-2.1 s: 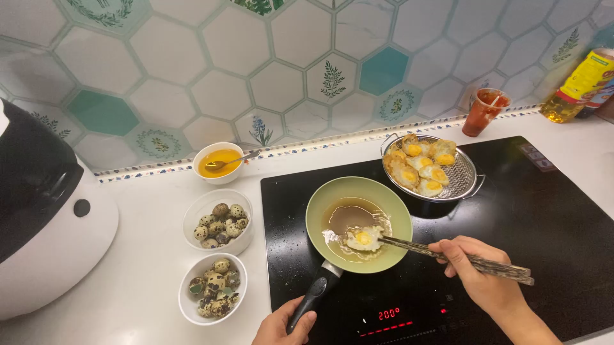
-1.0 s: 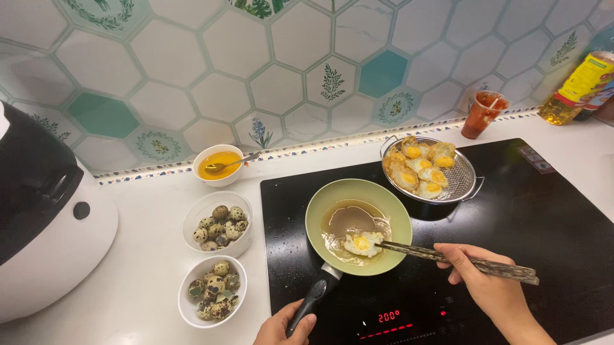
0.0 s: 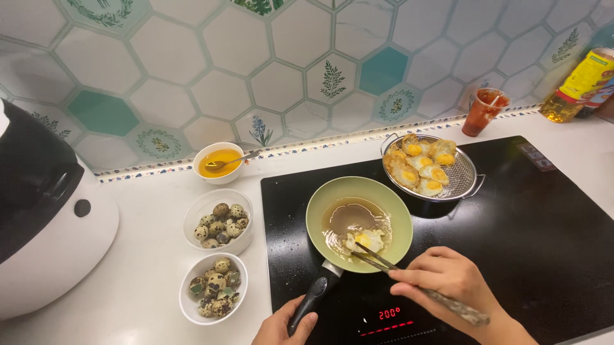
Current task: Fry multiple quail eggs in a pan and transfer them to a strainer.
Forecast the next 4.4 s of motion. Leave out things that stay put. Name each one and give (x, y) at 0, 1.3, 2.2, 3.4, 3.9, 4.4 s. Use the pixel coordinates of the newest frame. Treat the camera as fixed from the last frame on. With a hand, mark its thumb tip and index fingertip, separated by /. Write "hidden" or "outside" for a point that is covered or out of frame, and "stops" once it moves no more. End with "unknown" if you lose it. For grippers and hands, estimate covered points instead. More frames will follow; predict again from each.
pair of dark patterned chopsticks: (420, 285) (479, 235) (445, 260) (463, 239) (446, 241) (456, 236)
fried quail egg: (365, 241) (378, 232) (356, 240) (363, 238) stops
right hand: (394, 288)/(394, 273) (495, 211)/(465, 226) (428, 256)/(423, 250) (475, 217)/(452, 231) (435, 236)/(432, 232) (470, 214)/(445, 228)

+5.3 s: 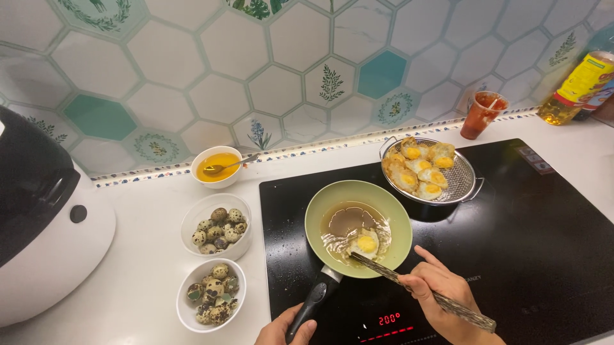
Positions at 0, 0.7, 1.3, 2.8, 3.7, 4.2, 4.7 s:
pair of dark patterned chopsticks: (422, 289) (462, 255) (470, 243) (461, 245) (471, 250) (473, 250) (461, 250)
fried quail egg: (365, 244) (367, 242) (344, 250) (365, 241) stops
left hand: (311, 323)/(307, 303) (312, 323)/(308, 303) (312, 324)/(308, 302) (306, 319)/(302, 297) (310, 307)/(304, 301) (330, 314)/(318, 316) (309, 327)/(293, 305)
right hand: (410, 278)/(399, 280) (456, 245)/(447, 242) (465, 226)/(450, 232) (465, 226)/(443, 235) (467, 232)/(450, 239) (470, 234)/(453, 240) (456, 238)/(443, 239)

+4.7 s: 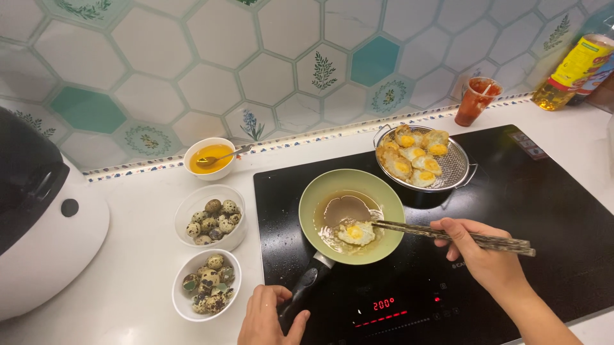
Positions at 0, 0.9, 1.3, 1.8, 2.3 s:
left hand: (303, 315)/(286, 293) (393, 335)/(378, 324) (389, 328)/(373, 320) (400, 325)/(380, 316) (459, 315)/(435, 304)

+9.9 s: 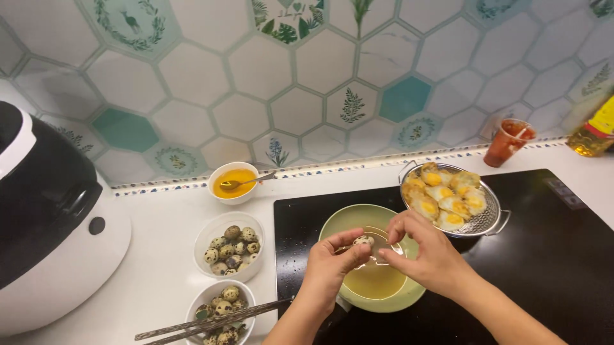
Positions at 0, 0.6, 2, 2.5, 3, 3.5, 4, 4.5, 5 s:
speckled quail egg: (364, 243) (366, 252) (373, 257) (374, 263) (373, 264) (381, 258) (385, 252) (288, 257) (209, 319)
left hand: (365, 247)/(363, 232) (365, 254)/(362, 240) (373, 264)/(370, 248) (373, 265)/(375, 254) (374, 272)/(373, 256) (372, 266)/(379, 261) (382, 266)/(387, 253) (296, 270)/(292, 252) (208, 328)/(211, 308)
right hand: (383, 256)/(393, 241) (382, 265)/(395, 258) (390, 251)/(386, 247) (387, 265)/(380, 256) (388, 255)/(383, 250) (397, 259)/(392, 254) (398, 257)/(395, 252) (330, 257)/(324, 252) (244, 302)/(251, 294)

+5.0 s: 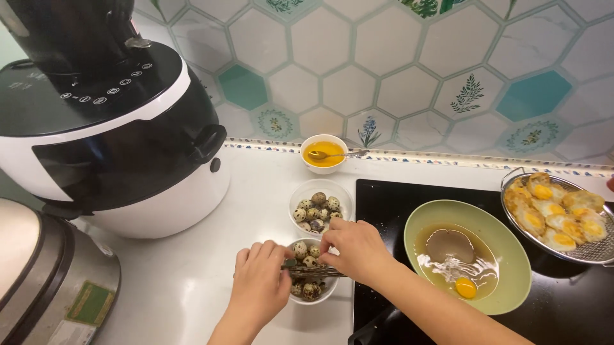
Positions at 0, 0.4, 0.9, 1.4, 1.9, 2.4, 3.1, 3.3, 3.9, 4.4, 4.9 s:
pair of dark patterned chopsticks: (305, 272) (301, 277) (301, 280) (402, 226) outside (602, 273) (586, 290) (587, 290) (573, 275) (585, 288) (604, 282)
left hand: (286, 272)/(292, 256) (274, 283)/(286, 267) (274, 287)/(282, 272) (371, 251)/(367, 238) (405, 283)/(397, 266) (377, 311)/(371, 284) (374, 315)/(368, 288) (384, 308)/(382, 280) (520, 277)/(524, 266) (485, 256)/(494, 252) (469, 255)/(477, 251)
right hand: (322, 260)/(328, 255) (328, 255)/(324, 255) (337, 239)/(332, 226) (390, 259)/(379, 232) (592, 235)/(556, 241) (559, 258)/(569, 267) (548, 282)/(546, 278) (544, 283)/(539, 277) (530, 283)/(537, 263) (548, 283)/(553, 269) (576, 267)/(575, 271)

